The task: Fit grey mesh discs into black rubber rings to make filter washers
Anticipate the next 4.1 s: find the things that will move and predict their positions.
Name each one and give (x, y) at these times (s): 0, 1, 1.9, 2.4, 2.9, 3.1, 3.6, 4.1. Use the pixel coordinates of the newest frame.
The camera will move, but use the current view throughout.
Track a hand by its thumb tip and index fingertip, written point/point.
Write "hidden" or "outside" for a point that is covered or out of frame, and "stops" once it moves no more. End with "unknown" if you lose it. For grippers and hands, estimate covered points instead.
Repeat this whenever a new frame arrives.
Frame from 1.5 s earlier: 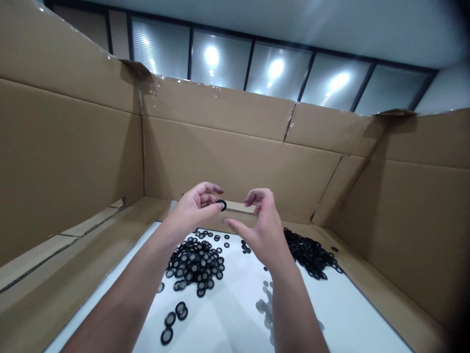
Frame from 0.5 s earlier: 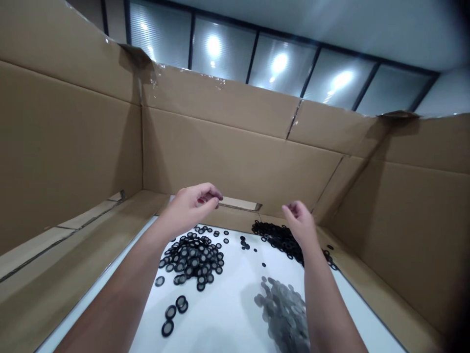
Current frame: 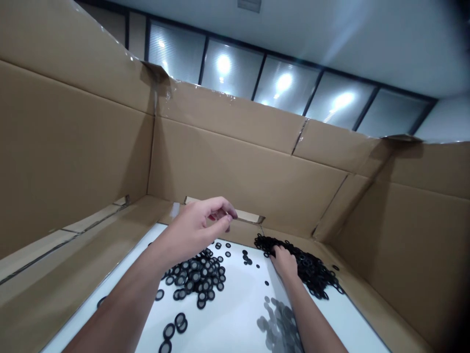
black rubber ring: hidden hidden (269, 252) (260, 238) (254, 243) (235, 225) (227, 228) (234, 234)
left hand: (232, 218)/(235, 220) (273, 265)/(270, 267) (250, 253)/(249, 246) (264, 244)/(263, 247) (255, 244)/(250, 263) (237, 230)/(237, 245) (229, 233)/(231, 232) (240, 236)/(236, 240)
right hand: (273, 255)/(273, 252) (278, 274)/(274, 258) (271, 254)/(269, 253) (261, 235)/(262, 238) (268, 258)/(257, 257) (265, 313)/(259, 303) (271, 310)/(266, 312) (250, 233)/(249, 238)

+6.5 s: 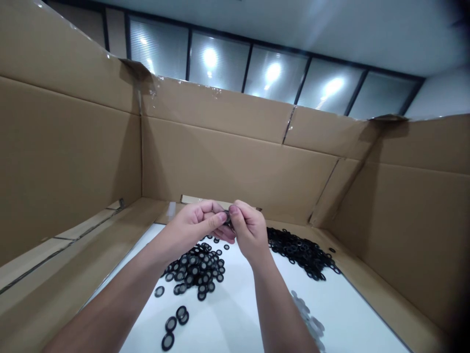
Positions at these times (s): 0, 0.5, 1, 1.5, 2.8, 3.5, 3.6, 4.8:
black rubber ring: (228, 217) (226, 219) (222, 222) (210, 224) (212, 224) (221, 223) (216, 225) (213, 224)
grey mesh disc: (228, 216) (226, 218) (222, 222) (210, 224) (212, 224) (221, 222) (216, 224) (213, 224)
left hand: (229, 214)/(232, 221) (228, 212)/(226, 222) (226, 222)/(224, 227) (214, 229)/(213, 233) (216, 226)/(207, 233) (222, 223)/(214, 233) (219, 227)/(209, 235) (216, 226)/(214, 230)
right hand: (232, 207)/(238, 227) (232, 212)/(236, 232) (228, 213)/(234, 232) (214, 218)/(228, 236) (218, 218)/(227, 236) (229, 212)/(225, 232) (224, 215)/(223, 235) (220, 219)/(227, 237)

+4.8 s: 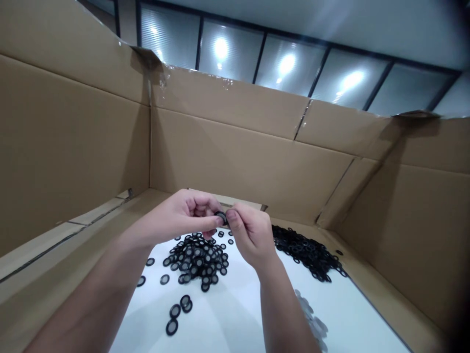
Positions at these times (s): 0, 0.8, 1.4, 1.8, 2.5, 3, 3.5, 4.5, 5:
black rubber ring: (221, 218) (224, 218) (215, 218) (218, 221) (211, 223) (217, 227) (214, 225) (216, 214) (218, 216)
grey mesh disc: (221, 218) (224, 218) (215, 218) (218, 221) (211, 223) (217, 227) (214, 225) (216, 214) (218, 216)
left hand: (224, 219)/(222, 224) (231, 222)/(225, 225) (219, 222)/(213, 224) (223, 224)/(216, 230) (214, 229)/(203, 232) (221, 227)/(199, 231) (218, 227)/(207, 232) (220, 217)/(221, 221) (221, 217)/(219, 223)
right hand: (228, 213)/(235, 232) (230, 211)/(236, 232) (246, 206)/(244, 228) (222, 215)/(230, 235) (226, 215)/(228, 236) (221, 214)/(229, 239) (221, 216)/(228, 238) (222, 223)/(213, 210) (214, 221)/(221, 211)

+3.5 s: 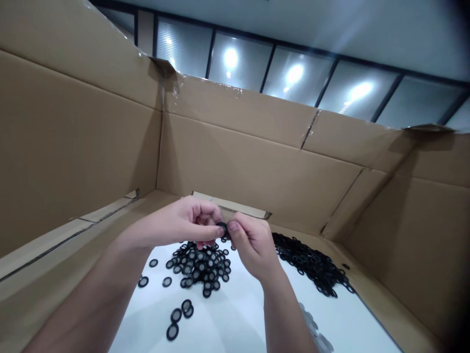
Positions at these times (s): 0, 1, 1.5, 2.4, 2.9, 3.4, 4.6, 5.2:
black rubber ring: (222, 229) (224, 219) (226, 221) (227, 218) (226, 218) (220, 210) hidden hidden
grey mesh disc: (222, 229) (224, 219) (226, 221) (227, 218) (226, 218) (220, 210) hidden hidden
black rubber ring: hidden hidden hidden hidden hidden hidden (293, 239) (270, 270)
left hand: (226, 232)/(215, 236) (228, 222)/(229, 226) (229, 223)/(226, 228) (232, 221)/(229, 226) (232, 220)/(227, 226) (224, 211)/(222, 213) (225, 214)/(225, 218) (271, 272)/(257, 283)
right hand: (229, 222)/(236, 243) (230, 228)/(221, 215) (222, 226)/(229, 216) (224, 225)/(228, 212) (225, 225)/(226, 212) (238, 215)/(252, 205) (292, 239)/(291, 241) (279, 295)/(276, 287)

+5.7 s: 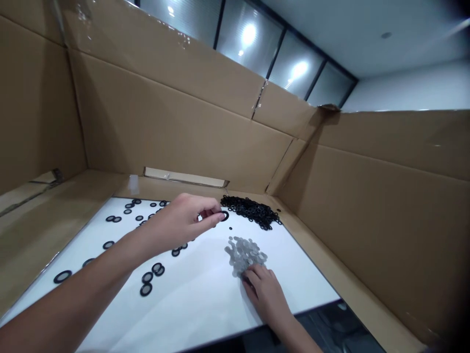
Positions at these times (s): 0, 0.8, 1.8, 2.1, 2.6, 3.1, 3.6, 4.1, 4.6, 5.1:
black rubber ring: (224, 216) (215, 206) (197, 178) (199, 177) (201, 182) (200, 181) (200, 183) (202, 183) (196, 191) (202, 186)
grey mesh disc: hidden hidden (199, 177) (199, 174) (201, 180) (200, 181) (200, 183) (202, 182) (196, 191) (202, 186)
left hand: (224, 215)/(218, 224) (216, 205)/(206, 215) (200, 173)/(199, 188) (202, 175)/(202, 186) (206, 179)/(203, 191) (199, 178)/(198, 191) (201, 178)/(195, 194) (203, 179)/(199, 192) (200, 191)/(189, 203) (206, 186)/(203, 192)
right hand: (248, 282)/(244, 280) (245, 280)/(242, 278) (203, 174)/(203, 179) (202, 173)/(201, 175) (207, 174)/(211, 194) (203, 177)/(208, 195) (207, 175)/(209, 193) (207, 172)/(208, 192) (201, 180)/(210, 200) (207, 177)/(208, 196)

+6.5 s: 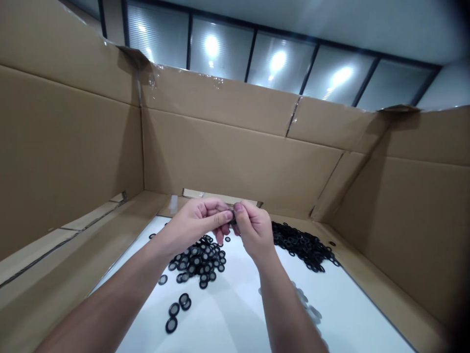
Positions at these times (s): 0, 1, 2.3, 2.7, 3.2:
black rubber ring: (232, 216) (234, 214) (215, 228) (215, 234) (228, 216)
grey mesh disc: (232, 215) (233, 213) (215, 228) (215, 234) (228, 216)
left hand: (235, 215)/(232, 224) (236, 213)/(237, 222) (218, 232)/(207, 233) (217, 237)/(207, 238) (232, 217)/(230, 224)
right hand: (236, 205)/(239, 228) (240, 207)/(240, 229) (217, 222)/(230, 236) (218, 220)/(229, 237) (232, 207)/(236, 227)

